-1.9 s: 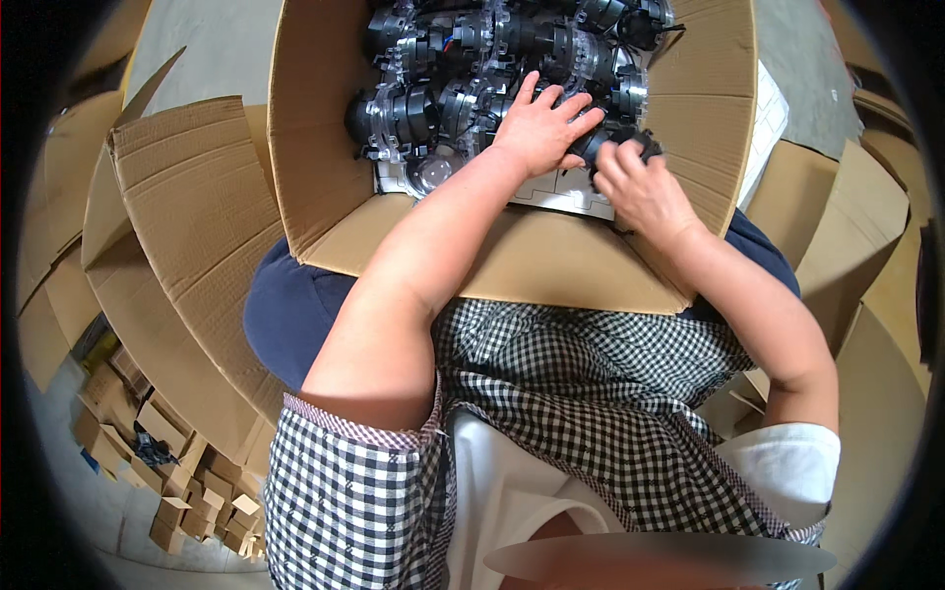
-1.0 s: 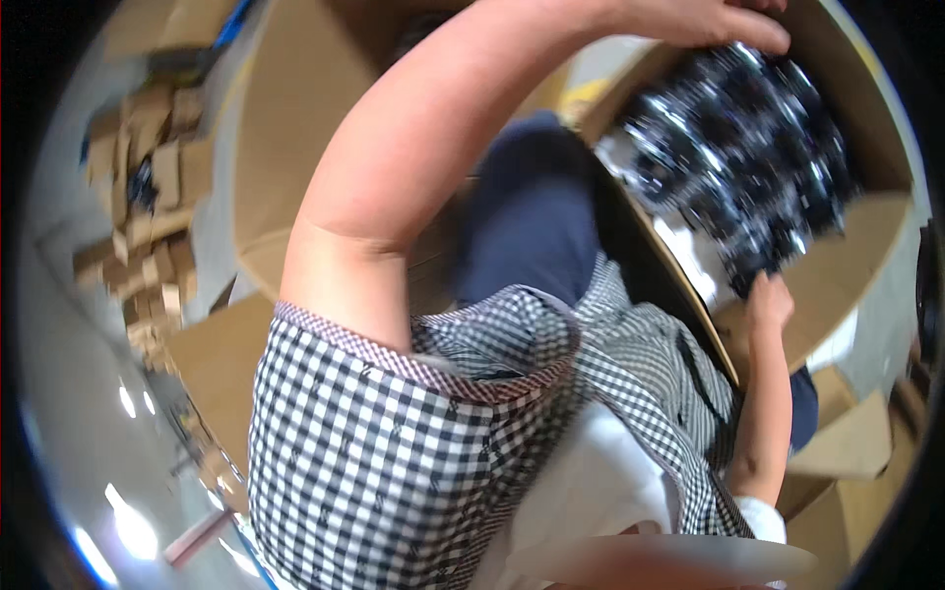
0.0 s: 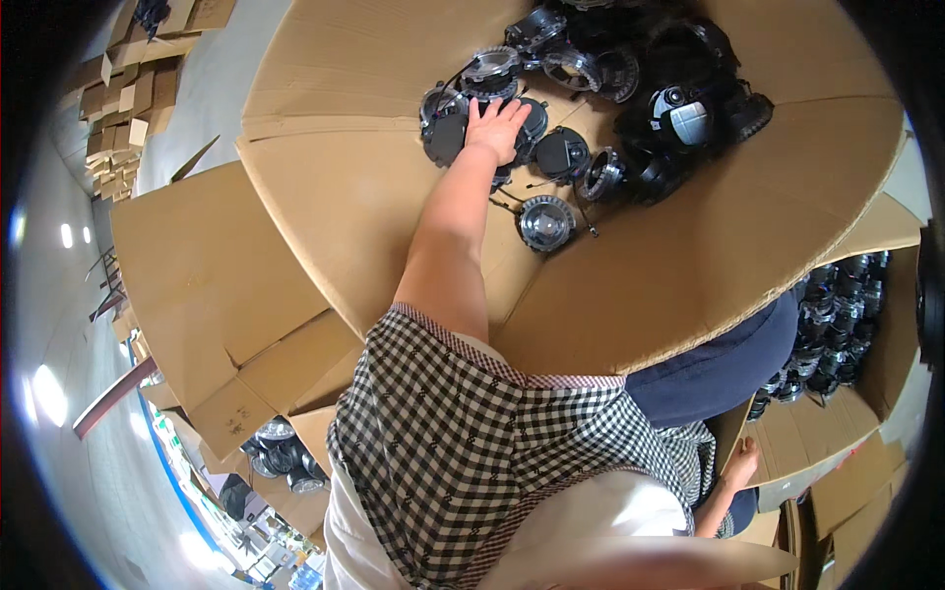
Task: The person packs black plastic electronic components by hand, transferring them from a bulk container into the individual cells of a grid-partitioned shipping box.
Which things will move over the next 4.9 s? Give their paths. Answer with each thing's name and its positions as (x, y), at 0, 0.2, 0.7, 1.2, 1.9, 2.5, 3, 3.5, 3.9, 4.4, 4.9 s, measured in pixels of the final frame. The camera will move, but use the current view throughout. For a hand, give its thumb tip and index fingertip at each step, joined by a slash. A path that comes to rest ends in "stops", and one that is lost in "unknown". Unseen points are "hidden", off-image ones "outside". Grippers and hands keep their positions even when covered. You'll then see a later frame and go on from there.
black-backed lamp component with cable: (447, 139) (447, 139) (452, 110) (442, 87) hidden (838, 213) (848, 264) (853, 267) (848, 291) (793, 377) (726, 376)
round lamp component with clear LED ring: hidden hidden (474, 120) (467, 112) (851, 61) (830, 272) (838, 321) (743, 336) (724, 313) (776, 360) (727, 322)
round lamp component with clear lens: (783, 330) (783, 330) (783, 330) (783, 330) (752, 287) hidden hidden (765, 287) stops
left hand: (505, 149)/(522, 107) (502, 143)/(517, 122) (470, 144)/(457, 108) (450, 110)/(413, 82) unknown
right hand: (741, 441)/(748, 438) (739, 442)/(745, 438) (735, 432)/(742, 425) (751, 406)/(759, 400) (719, 295)/(724, 275) (731, 277)/(736, 270) (774, 293)/(767, 280) (776, 349)/(753, 336) (748, 332)/(733, 326) (805, 411)/(808, 382) (732, 400)/(736, 373)

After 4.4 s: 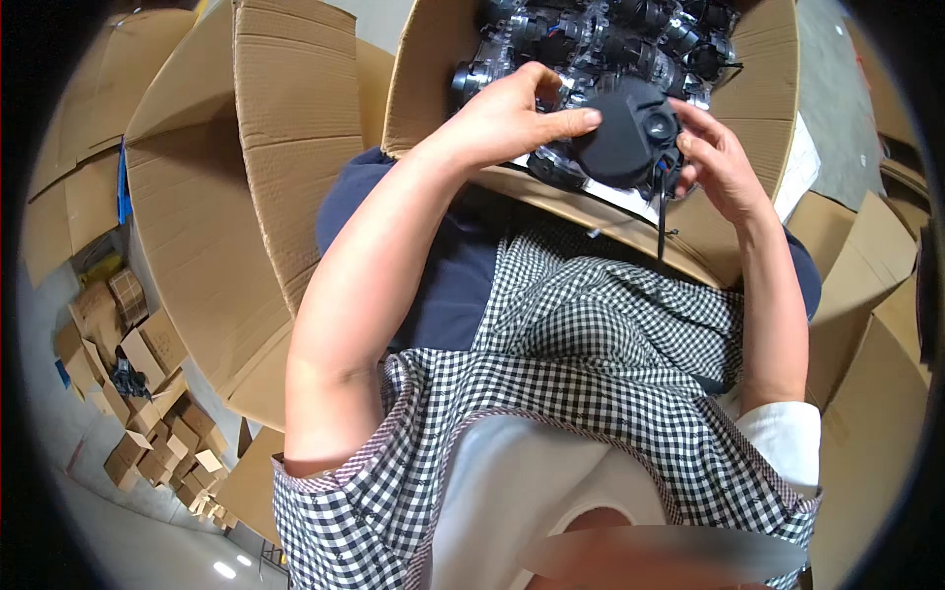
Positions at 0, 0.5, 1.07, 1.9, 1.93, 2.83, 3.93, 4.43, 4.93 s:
black-backed lamp component with cable: (628, 133) (630, 200) hidden hidden hidden (602, 241) (574, 198) stops
round lamp component with clear lens: hidden hidden hidden (421, 266) (416, 269) (240, 478) (621, 204) (623, 202) (623, 210)
left hand: (593, 127)/(562, 98) (543, 175)/(545, 166) (515, 108)/(506, 87) (428, 269)/(394, 261) (426, 271)/(387, 261) (165, 253)/(133, 226) (560, 205)/(584, 199) (558, 200)/(578, 191) (564, 204)/(591, 195)
right hand: (679, 134)/(662, 107) (650, 212)/(622, 192) (616, 193)/(603, 171) (644, 197)/(637, 175) (643, 196)/(637, 174) (666, 170)/(699, 77) (662, 211)/(657, 170) (662, 231)/(651, 185) (650, 220)/(654, 208)

